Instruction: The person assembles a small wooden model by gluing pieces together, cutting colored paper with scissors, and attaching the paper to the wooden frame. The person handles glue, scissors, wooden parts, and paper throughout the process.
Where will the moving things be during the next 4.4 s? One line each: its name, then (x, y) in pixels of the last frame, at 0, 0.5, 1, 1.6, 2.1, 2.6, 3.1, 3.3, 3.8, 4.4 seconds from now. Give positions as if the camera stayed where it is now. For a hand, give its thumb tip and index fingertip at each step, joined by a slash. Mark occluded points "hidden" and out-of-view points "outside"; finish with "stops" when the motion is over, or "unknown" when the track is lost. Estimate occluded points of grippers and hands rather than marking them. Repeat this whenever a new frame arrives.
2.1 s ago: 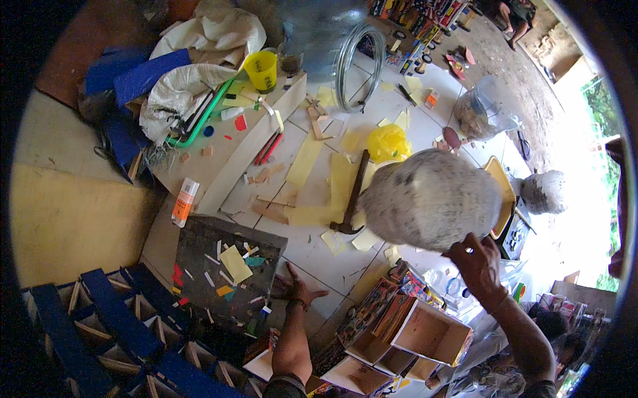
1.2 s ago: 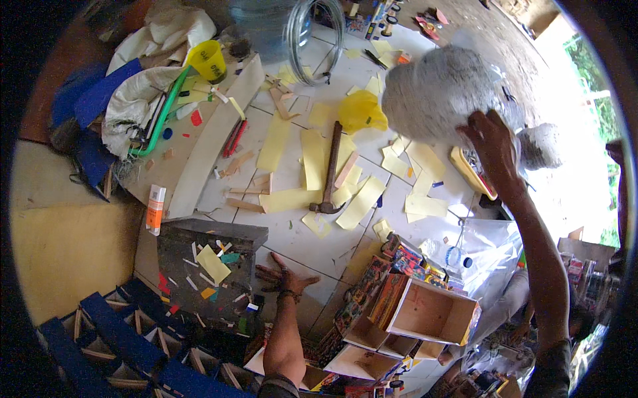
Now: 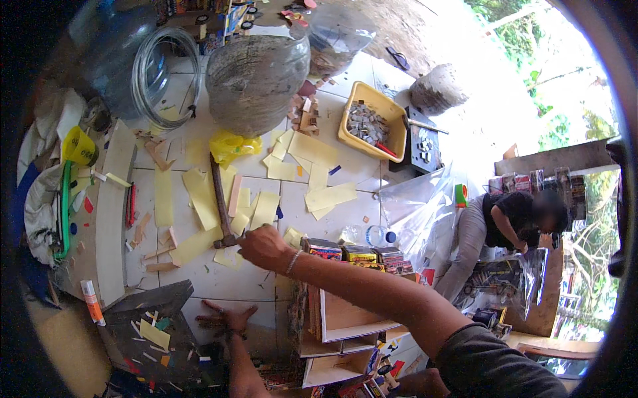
red utility knife: (386, 149) (386, 149) (386, 149) (414, 177) (428, 219) (477, 331) (471, 382) outside outside outside
left hand: (255, 309)/(201, 302) (247, 313)/(195, 304) (242, 314)/(192, 304) (242, 312)/(192, 302) (225, 302)/(195, 295) (197, 301)/(192, 290) (242, 313)/(224, 298) (343, 357)/(324, 355) outside outside
right hand: (244, 251)/(250, 247) (360, 165)/(371, 143) (376, 166)/(381, 163) (407, 178)/(408, 176) (421, 207)/(414, 205) (448, 310)/(441, 302) (447, 350)/(432, 351) (450, 367)/(431, 367) (454, 392)/(445, 387) (449, 396)/(446, 393)

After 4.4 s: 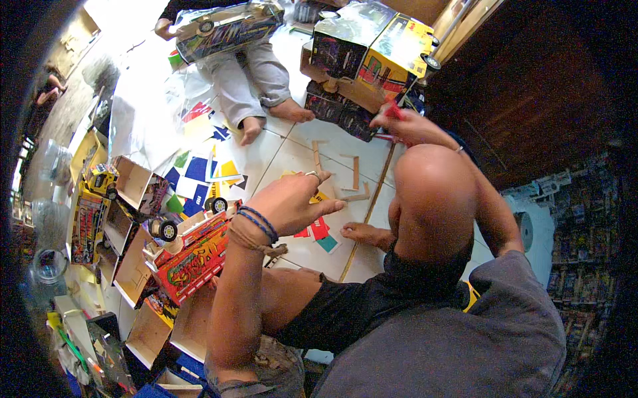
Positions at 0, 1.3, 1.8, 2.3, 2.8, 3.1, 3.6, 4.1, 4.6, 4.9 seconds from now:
red utility knife: (395, 112) (359, 160) (369, 172) (374, 165) (381, 153) (387, 154) (369, 214) (355, 199) (327, 203) (343, 167)
U-shaped wooden frame: (318, 159) (318, 159) (318, 159) (316, 151) (327, 132) (351, 135) (355, 182) (343, 168) (338, 200) (324, 173)
left hand: (338, 209)/(322, 177) (319, 206)/(307, 208) (331, 180)/(338, 188) (307, 158)/(320, 151) (322, 142)/(330, 142) (329, 150)/(345, 153) (339, 190)/(358, 188) (320, 190)/(326, 185) (316, 203)/(304, 201) (307, 169)/(296, 164)
right hand: (383, 123)/(380, 126) (353, 174)/(355, 177) (363, 180)/(363, 184) (367, 174)/(364, 179) (371, 156)/(367, 159) (366, 150)/(358, 145) (364, 186)/(352, 177) (354, 183)/(351, 178) (321, 202)/(324, 209) (336, 179)/(337, 184)

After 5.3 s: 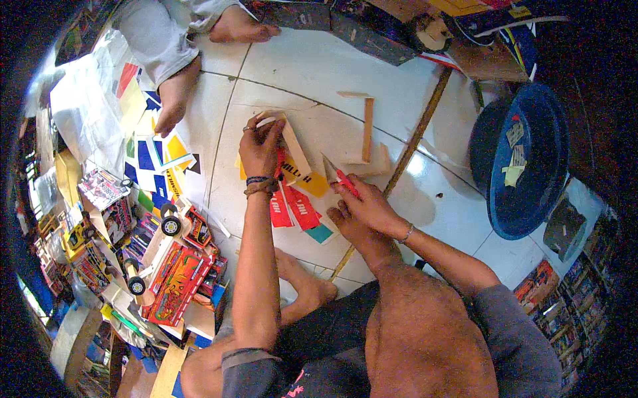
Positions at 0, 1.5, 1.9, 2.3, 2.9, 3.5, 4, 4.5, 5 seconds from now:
red utility knife: (344, 181) hidden hidden hidden hidden hidden (348, 124) (261, 122) hidden
U-shaped wooden frame: (294, 146) (318, 159) (316, 159) (315, 159) (316, 160) (324, 157) (325, 144) (250, 153) (313, 107)
left hand: (279, 123)/(270, 112) (292, 149)/(295, 133) (291, 150)/(297, 133) (291, 151)/(297, 133) (291, 153)/(297, 133) (293, 151)/(297, 137) (283, 120)/(280, 110) (121, 240)/(108, 223) (140, 303)/(141, 294)
right hand: (341, 184)/(342, 178) (337, 173)/(323, 139) (337, 176)/(320, 141) (338, 177)/(319, 141) (336, 173)/(317, 138) (341, 169)/(333, 141) (340, 125)/(334, 119) (258, 151)/(254, 131) (325, 125)/(322, 118)

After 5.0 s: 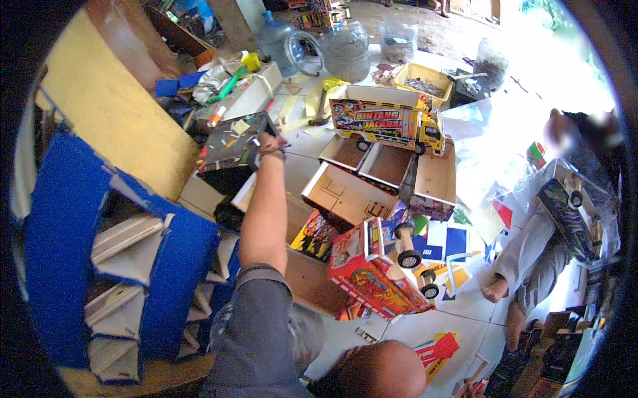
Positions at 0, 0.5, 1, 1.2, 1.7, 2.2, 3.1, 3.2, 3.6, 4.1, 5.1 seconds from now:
red utility knife: hidden hidden hidden hidden hidden (476, 379) (459, 371) (452, 370) hidden hidden hidden
low black stool with sticker scraps: (235, 141) (234, 143) (235, 144) (238, 146) (239, 146) (275, 143) (280, 140) (274, 143) (272, 145) (274, 143) (232, 136)
left hand: (263, 128)/(271, 132) (240, 153)/(253, 152) (245, 153)/(249, 151) (245, 153)/(248, 154) (254, 156)/(254, 154) (280, 157)/(281, 155) (273, 135)/(278, 135) (269, 135)/(269, 134) (235, 158)/(238, 171) (241, 155)/(252, 155) (226, 151)/(232, 148)
right hand: (466, 376)/(467, 372) (469, 348)/(470, 345) (468, 345)/(470, 342) (469, 349)/(472, 345) (470, 343)/(473, 340) (459, 371)/(466, 365) (459, 368)/(458, 375) (457, 370)/(458, 375) (473, 267)/(475, 264) (288, 143)/(292, 156) (263, 119)/(258, 120)

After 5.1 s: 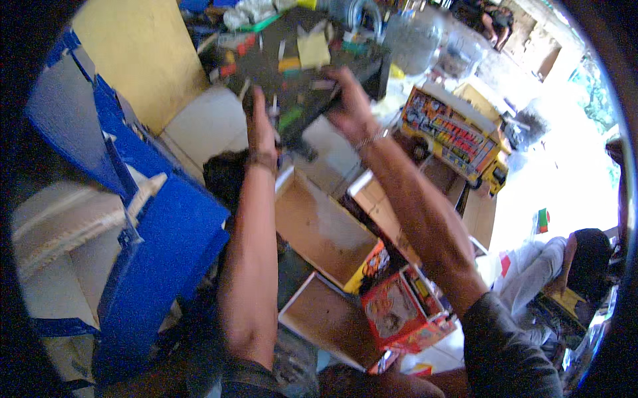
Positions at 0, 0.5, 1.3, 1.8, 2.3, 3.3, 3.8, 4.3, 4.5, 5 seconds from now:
low black stool with sticker scraps: (294, 70) (394, 127) (575, 367) (513, 384) (479, 375) (472, 381) (460, 371) stops
left hand: (255, 91)/(257, 91) (382, 40)/(380, 26) unknown
right hand: (327, 68)/(316, 67) (518, 59)/(485, 36) unknown

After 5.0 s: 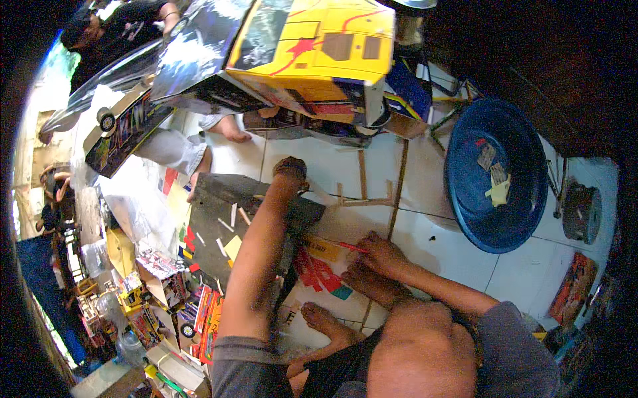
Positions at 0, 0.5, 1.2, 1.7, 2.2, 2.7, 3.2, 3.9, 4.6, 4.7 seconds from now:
red utility knife: (354, 248) (359, 207) (297, 272) (292, 280) (283, 286) (245, 266) (281, 256) (318, 282) (321, 285) (322, 285)
U-shaped wooden frame: (276, 205) (248, 205) (295, 314) (294, 313) (291, 314) (253, 294) (247, 293) (250, 283) stops
left hand: (304, 187)/(297, 174) (217, 183)/(216, 176) (277, 321)/(268, 310) (280, 320)/(267, 305) (271, 320)/(253, 305) (294, 320)/(283, 304) (292, 301)/(280, 301) (294, 292)/(282, 287) stops
right hand: (363, 257)/(360, 246) (354, 220)/(358, 204) (307, 302)/(309, 290) (301, 304)/(307, 296) (291, 305)/(296, 297) (253, 282)/(263, 274) (299, 270)/(293, 249) (352, 289)/(326, 269) (358, 294)/(329, 275) (359, 294)/(330, 274)

